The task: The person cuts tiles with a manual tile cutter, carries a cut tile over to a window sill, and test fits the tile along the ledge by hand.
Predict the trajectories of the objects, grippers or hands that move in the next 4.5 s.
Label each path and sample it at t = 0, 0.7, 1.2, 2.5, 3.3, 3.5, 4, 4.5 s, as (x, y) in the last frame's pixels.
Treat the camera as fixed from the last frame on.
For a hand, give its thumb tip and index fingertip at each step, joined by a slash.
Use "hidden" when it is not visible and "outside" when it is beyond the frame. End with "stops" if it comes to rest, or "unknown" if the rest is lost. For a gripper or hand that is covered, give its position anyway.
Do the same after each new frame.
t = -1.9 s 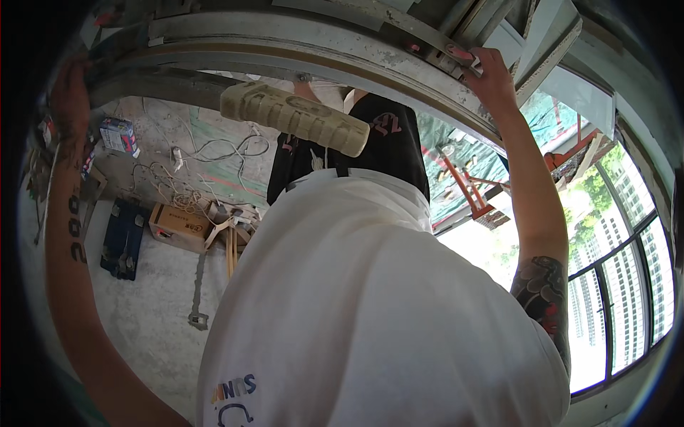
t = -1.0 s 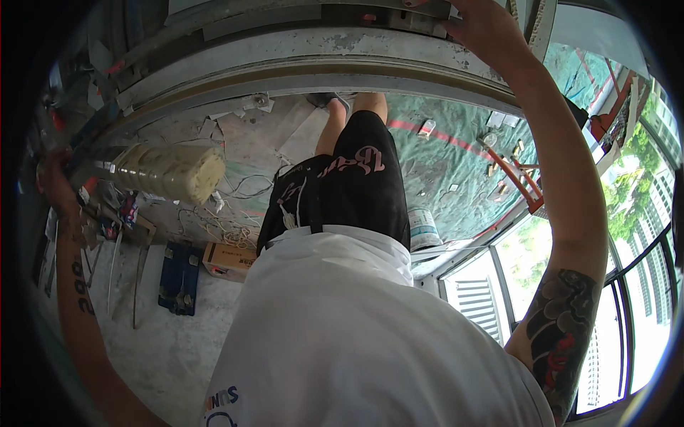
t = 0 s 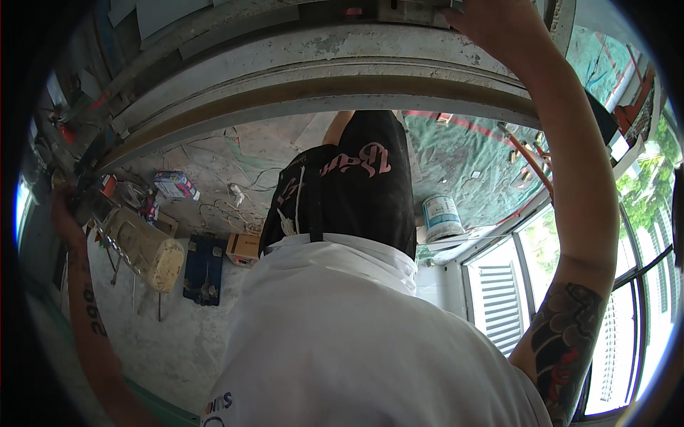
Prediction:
metal tile cutter guide bar with red wing nuts: (208, 11) (197, 16) (193, 17) (192, 17) (236, 13) (240, 8) (228, 8) (215, 14)
right hand: (456, 10)/outside outside (427, 18)/outside (434, 20)/outside (450, 10)/outside (445, 11)/outside (443, 1)/outside (422, 1)/outside

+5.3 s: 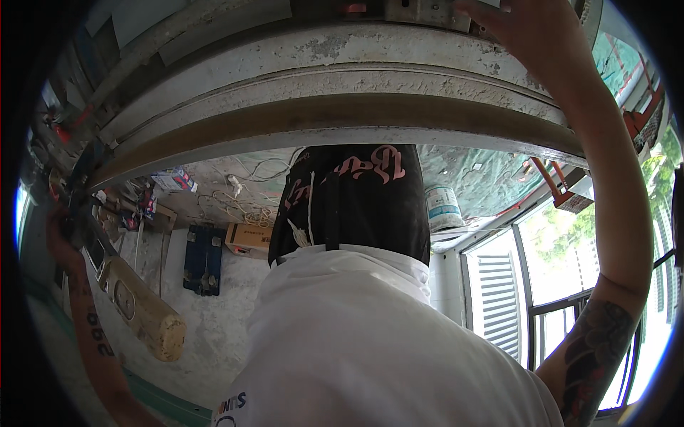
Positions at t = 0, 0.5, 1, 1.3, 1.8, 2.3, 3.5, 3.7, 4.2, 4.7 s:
metal tile cutter guide bar with red wing nuts: (203, 15) (216, 14) (201, 12) (201, 13) (195, 15) (194, 17) (218, 5) (218, 5) outside (210, 24)
left hand: (56, 221)/(61, 207) (56, 218)/(62, 206) (56, 218)/(61, 207) (57, 217)/(61, 205) (56, 217)/(61, 205) (55, 217)/(60, 204) (61, 212)/(63, 201) (54, 209)/(61, 210) (55, 220)/(59, 221) (55, 222)/(58, 221)

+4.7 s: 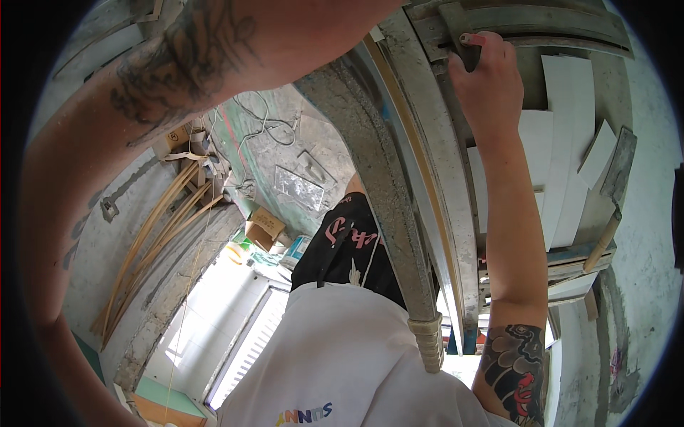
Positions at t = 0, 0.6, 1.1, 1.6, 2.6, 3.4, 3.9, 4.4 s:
metal tile cutter guide bar with red wing nuts: (472, 133) (458, 26) (453, 21) (450, 23) (446, 18) (455, 21) stops
right hand: (455, 56)/(473, 41) (454, 55)/(470, 41) (452, 55)/(469, 42) (452, 56)/(472, 47) (452, 41)/(467, 44) (462, 43)/(479, 41) (448, 51)/(465, 36) (446, 48)/(464, 37)

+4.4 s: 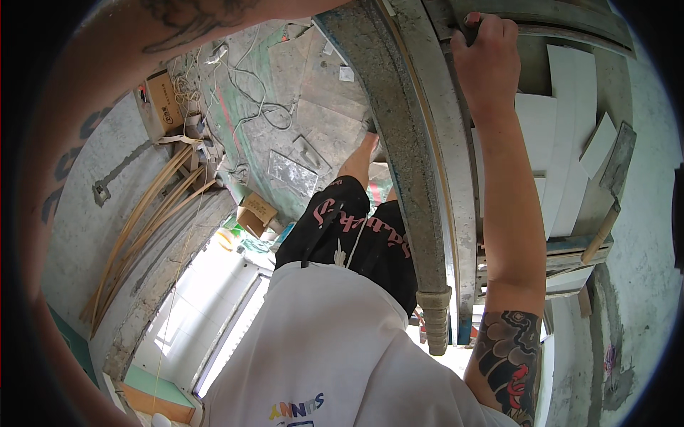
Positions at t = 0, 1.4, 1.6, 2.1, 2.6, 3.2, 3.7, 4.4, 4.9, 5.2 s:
metal tile cutter guide bar with red wing nuts: (462, 11) (463, 15) (462, 16) (459, 18) (461, 9) (459, 10) (460, 9) (495, 122) (492, 126) (491, 132)
right hand: (456, 31)/(474, 21) (456, 30)/(474, 22) (456, 30)/(474, 22) (457, 28)/(473, 20) (457, 33)/(474, 24) (457, 36)/(473, 29) (464, 44)/(489, 32) (516, 160)/(519, 154) (507, 157)/(512, 160) (503, 155)/(509, 159)

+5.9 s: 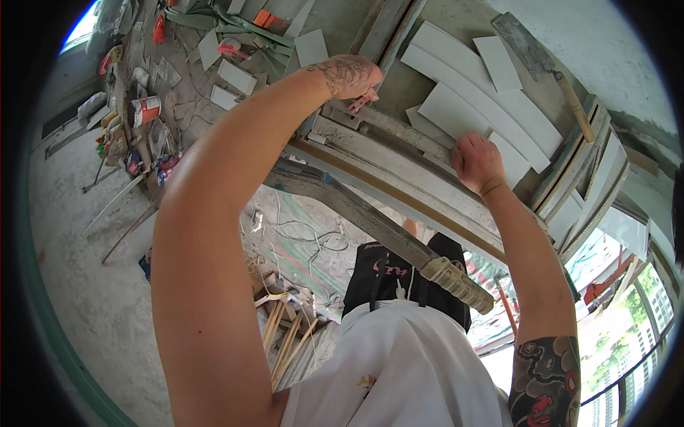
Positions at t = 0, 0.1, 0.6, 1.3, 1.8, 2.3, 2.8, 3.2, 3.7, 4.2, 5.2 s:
metal tile cutter guide bar with red wing nuts: (436, 149) (435, 151) (434, 150) (437, 156) (441, 157) (437, 154) (439, 146) (443, 146) (442, 147) (466, 167) (476, 172)
left hand: (370, 95)/(353, 91) (373, 95)/(355, 90) (366, 107)/(352, 97) (348, 107)/(345, 102) (348, 115)/(343, 108) (351, 122)/(345, 104) (300, 114)/(287, 106) (278, 130)/(274, 133) (274, 134)/(272, 126) (244, 120)/(251, 111) (405, 116)/(402, 103)
right hand: (455, 152)/(462, 149) (453, 152)/(462, 149) (453, 149)/(460, 147) (452, 150)/(459, 147) (448, 151)/(456, 149) (450, 148)/(458, 146) (458, 141)/(463, 140) (459, 142)/(465, 141) (455, 142)/(460, 140) (564, 177)/(566, 176) (551, 229)/(552, 220)

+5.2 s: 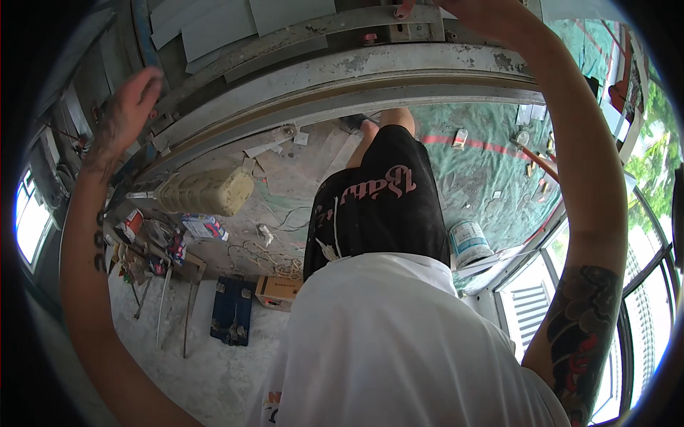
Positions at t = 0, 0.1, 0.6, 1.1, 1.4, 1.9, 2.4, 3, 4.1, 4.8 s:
metal tile cutter guide bar with red wing nuts: (278, 41) (277, 39) (314, 31) (310, 30) (311, 32) (310, 32) (310, 31) (309, 34) (317, 46) (331, 56)
left hand: (154, 87)/(154, 79) (194, 50)/(194, 41) (291, 31)/(289, 17) (291, 32)/(291, 20) (291, 32)/(290, 20) (291, 32)/(292, 19) (289, 32)/(291, 18) (291, 33)/(290, 25) (294, 37)/(294, 28) (298, 43)/(297, 34)
right hand: (443, 3)/outside outside (441, 25)/(437, 5) (436, 22)/(436, 7) (435, 23)/(436, 9) (437, 22)/(439, 9) (437, 20)/(440, 10) outside outside outside

